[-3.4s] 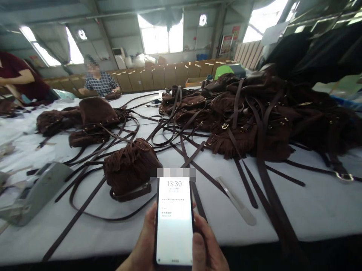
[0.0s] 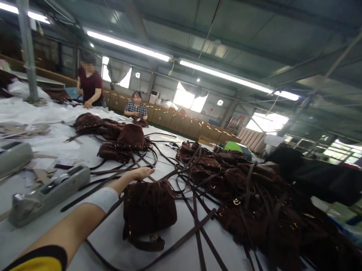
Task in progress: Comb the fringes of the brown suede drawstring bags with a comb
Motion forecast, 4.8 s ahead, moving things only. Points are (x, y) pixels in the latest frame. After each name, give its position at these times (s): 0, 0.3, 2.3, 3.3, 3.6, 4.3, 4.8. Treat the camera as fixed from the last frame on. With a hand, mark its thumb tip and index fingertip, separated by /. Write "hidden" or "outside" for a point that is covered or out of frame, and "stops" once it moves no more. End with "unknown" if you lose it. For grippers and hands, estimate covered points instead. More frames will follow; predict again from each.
brown suede fringed drawstring bag: (149, 209) (148, 212) (89, 263) (115, 245) (125, 237) (133, 231) (130, 222)
pale plastic comb: (226, 269) (208, 237) (156, 210) (151, 217) (154, 258) (161, 264) (163, 252)

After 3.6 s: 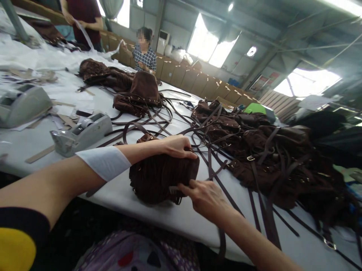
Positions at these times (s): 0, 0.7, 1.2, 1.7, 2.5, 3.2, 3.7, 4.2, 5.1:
brown suede fringed drawstring bag: (162, 173) (167, 170) (168, 162) (168, 162) (160, 166) (172, 178) (174, 173) (173, 150) (167, 177)
pale plastic comb: (180, 190) (194, 195) (196, 186) (201, 182) (180, 178) (206, 175) (193, 208) (217, 200) (206, 185)
left hand: (197, 158)/(184, 157) (195, 153)/(187, 149) (188, 175)/(185, 182) (179, 171)/(181, 166) (182, 146)/(175, 149) (207, 156)/(195, 158) (202, 152)/(190, 153) (192, 130)/(181, 131) (189, 152)/(183, 154)
right hand: (196, 191)/(180, 185) (198, 196)/(188, 191) (194, 180)/(187, 172) (204, 184)/(197, 175) (188, 184)/(177, 173) (207, 175)/(195, 165) (199, 212)/(186, 199) (220, 206)/(211, 195) (199, 184)/(190, 179)

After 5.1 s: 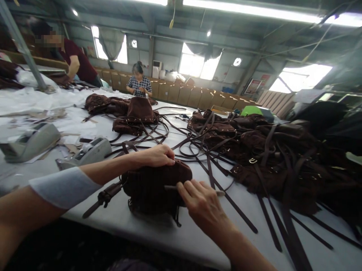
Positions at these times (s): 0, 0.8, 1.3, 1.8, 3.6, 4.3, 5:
brown suede fringed drawstring bag: (154, 188) (158, 184) (159, 175) (158, 184) (143, 183) (146, 188) (153, 177)
pale plastic comb: (184, 189) (181, 180) (183, 268) (213, 183) (174, 169) (170, 178) (164, 210)
left hand: (173, 161)/(170, 164) (181, 155)/(170, 158) (173, 148)/(167, 153) (172, 177)/(173, 165) (143, 212)/(139, 219) (173, 163)/(161, 167) (172, 156)/(164, 159)
right hand: (185, 192)/(177, 188) (183, 182)/(177, 178) (155, 252)/(152, 260) (209, 184)/(210, 178) (169, 168)/(169, 173) (174, 177)/(168, 178) (174, 213)/(170, 214)

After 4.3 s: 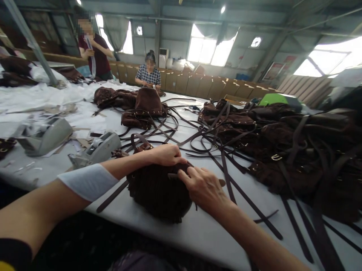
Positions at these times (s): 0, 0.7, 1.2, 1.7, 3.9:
brown suede fringed drawstring bag: (158, 188) (165, 176) (164, 169) (164, 162) (169, 170)
pale plastic comb: (184, 178) (178, 211) (198, 165) (174, 210) (182, 178)
left hand: (187, 161)/(174, 165) (185, 153)/(176, 156) (184, 144)/(171, 148) (179, 138)/(169, 143) (155, 163)/(153, 150)
right hand: (189, 177)/(182, 177) (188, 216)/(184, 217) (211, 166)/(199, 162) (187, 196)/(178, 198) (190, 180)/(184, 180)

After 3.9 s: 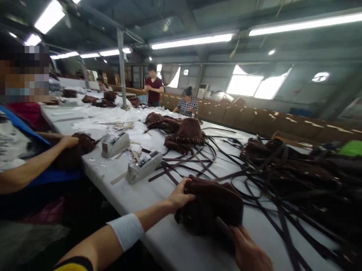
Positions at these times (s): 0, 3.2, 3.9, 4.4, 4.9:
brown suede fringed drawstring bag: (210, 211) (219, 217) (198, 223) (201, 230) (198, 227)
pale plastic comb: (225, 228) outside (231, 228) (227, 247) outside
left hand: (196, 198)/(194, 182) (213, 177)/(212, 175) (215, 212)/(216, 192) (218, 214)/(218, 211) (234, 201)/(219, 204)
right hand: (237, 235)/(227, 232) outside (240, 231)/(231, 228) (238, 253)/(231, 247) outside/(267, 270)

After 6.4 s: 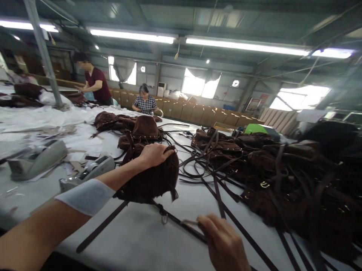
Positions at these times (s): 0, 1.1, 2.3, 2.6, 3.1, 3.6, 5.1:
brown suede fringed drawstring bag: (149, 176) (163, 170) (168, 170) (174, 201) (180, 192) (163, 172) (155, 168)
pale plastic comb: (193, 224) (212, 236) (229, 228) (193, 191) (190, 196) (187, 200) (161, 193)
left hand: (173, 150)/(164, 153) (189, 143)/(179, 145) (197, 150)/(187, 147) (213, 158)/(196, 160) (194, 150)/(186, 155) (186, 143)/(177, 145) (169, 139)/(162, 142)
right hand: (202, 226)/(196, 226) (223, 241)/(215, 239) (245, 240)/(234, 226) (208, 202)/(197, 193) unknown

